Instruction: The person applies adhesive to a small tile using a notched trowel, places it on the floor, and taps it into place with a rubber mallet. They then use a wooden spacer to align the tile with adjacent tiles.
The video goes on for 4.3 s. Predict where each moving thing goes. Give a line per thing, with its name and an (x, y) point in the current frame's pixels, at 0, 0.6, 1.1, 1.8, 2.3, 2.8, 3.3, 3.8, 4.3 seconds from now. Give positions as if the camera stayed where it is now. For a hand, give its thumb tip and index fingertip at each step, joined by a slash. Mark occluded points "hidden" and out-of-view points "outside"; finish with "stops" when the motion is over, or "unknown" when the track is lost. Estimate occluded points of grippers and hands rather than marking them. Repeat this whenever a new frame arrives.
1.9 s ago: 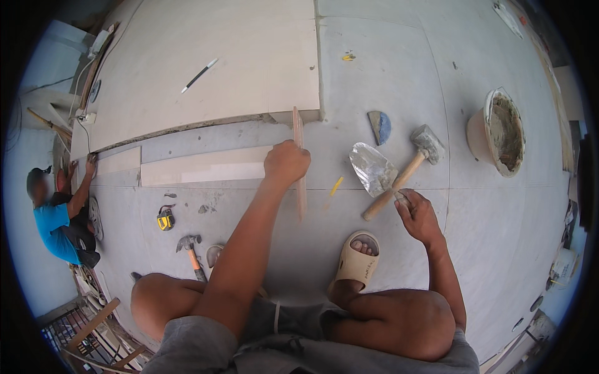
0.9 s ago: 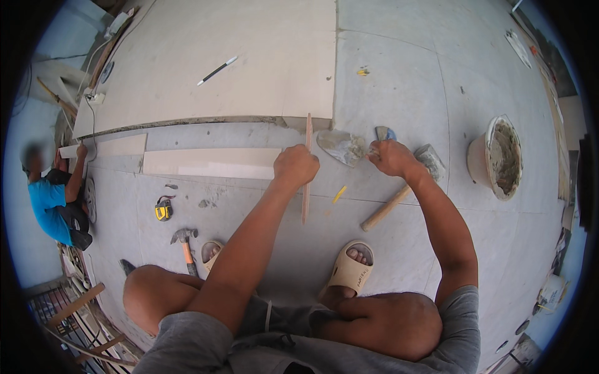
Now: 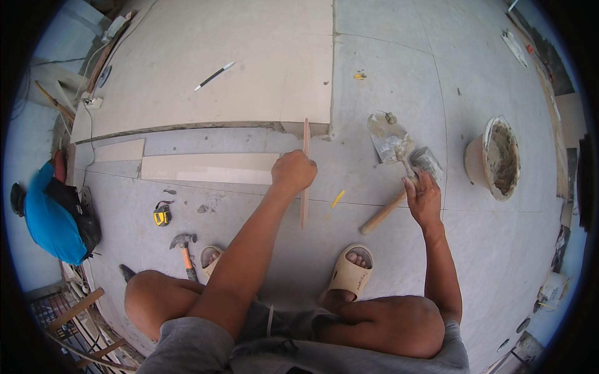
small tile with reddish back: (305, 173) (301, 174) (292, 207) stops
wooden-handled trowel: (399, 155) (483, 212) (398, 210) (392, 208) (380, 200) (316, 188) (289, 170) (279, 164) (274, 166)
left hand: (309, 164)/(300, 166) (301, 166)/(292, 167) (286, 204)/(280, 199) (280, 157)/(273, 161) (250, 104)/(242, 106) (15, 196)/(34, 94) (97, 262)/(85, 191) (93, 269)/(77, 196) (91, 269)/(73, 193)
right hand: (407, 182)/(416, 170) (480, 216)/(471, 210) (390, 226)/(388, 228) (383, 225)/(386, 228) (380, 224)/(384, 220) (318, 194)/(328, 199) (287, 178)/(296, 184) (272, 169)/(283, 174) (260, 174)/(275, 177)

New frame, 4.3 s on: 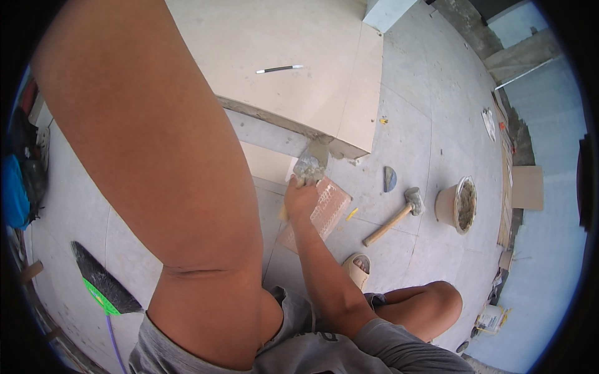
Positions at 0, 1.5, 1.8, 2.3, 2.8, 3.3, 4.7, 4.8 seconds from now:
wooden-handled trowel: (307, 173) (494, 199) (495, 237) (465, 254) (443, 236) (432, 230) hidden hidden
right hand: (292, 177)/(302, 183) (466, 214)/(467, 209) (453, 248)/(462, 246) (420, 267)/(428, 266) (405, 255)/(403, 257) (399, 256)/(398, 259) unknown

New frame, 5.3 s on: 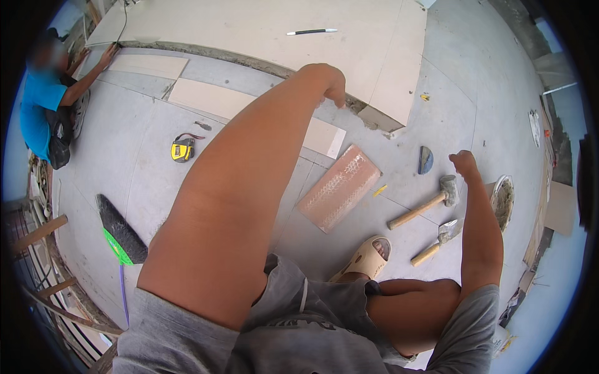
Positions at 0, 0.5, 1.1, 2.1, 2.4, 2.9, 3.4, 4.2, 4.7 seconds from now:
left hand: (341, 110)/(326, 98) (355, 157)/(346, 149) (352, 108)/(349, 111) (331, 102)/(322, 85) (338, 101)/(331, 90) (335, 99)/(334, 96) (335, 99)/(335, 97) (329, 95)/(332, 94) (332, 104)/(326, 87)
right hand: (449, 157)/(455, 162) (425, 151)/(429, 152) (425, 159)/(427, 159) (390, 127)/(400, 111) (373, 116)/(388, 105) (367, 108)/(379, 100) (379, 108)/(386, 100) (407, 125)/(411, 106) (485, 178)/(507, 166)

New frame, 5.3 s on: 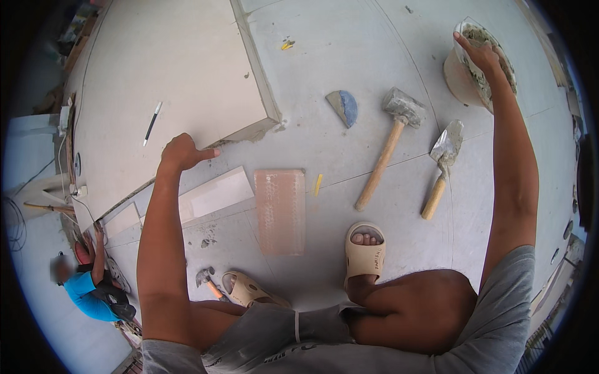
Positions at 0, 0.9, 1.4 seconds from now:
bucket of mortar: (478, 69) (474, 83) (474, 83)
left hand: (216, 157)/(190, 155) (211, 86)/(184, 96) (228, 69)/(201, 83)
right hand: (452, 38)/(480, 46) (345, 68)/(351, 56) (339, 26)/(353, 14)

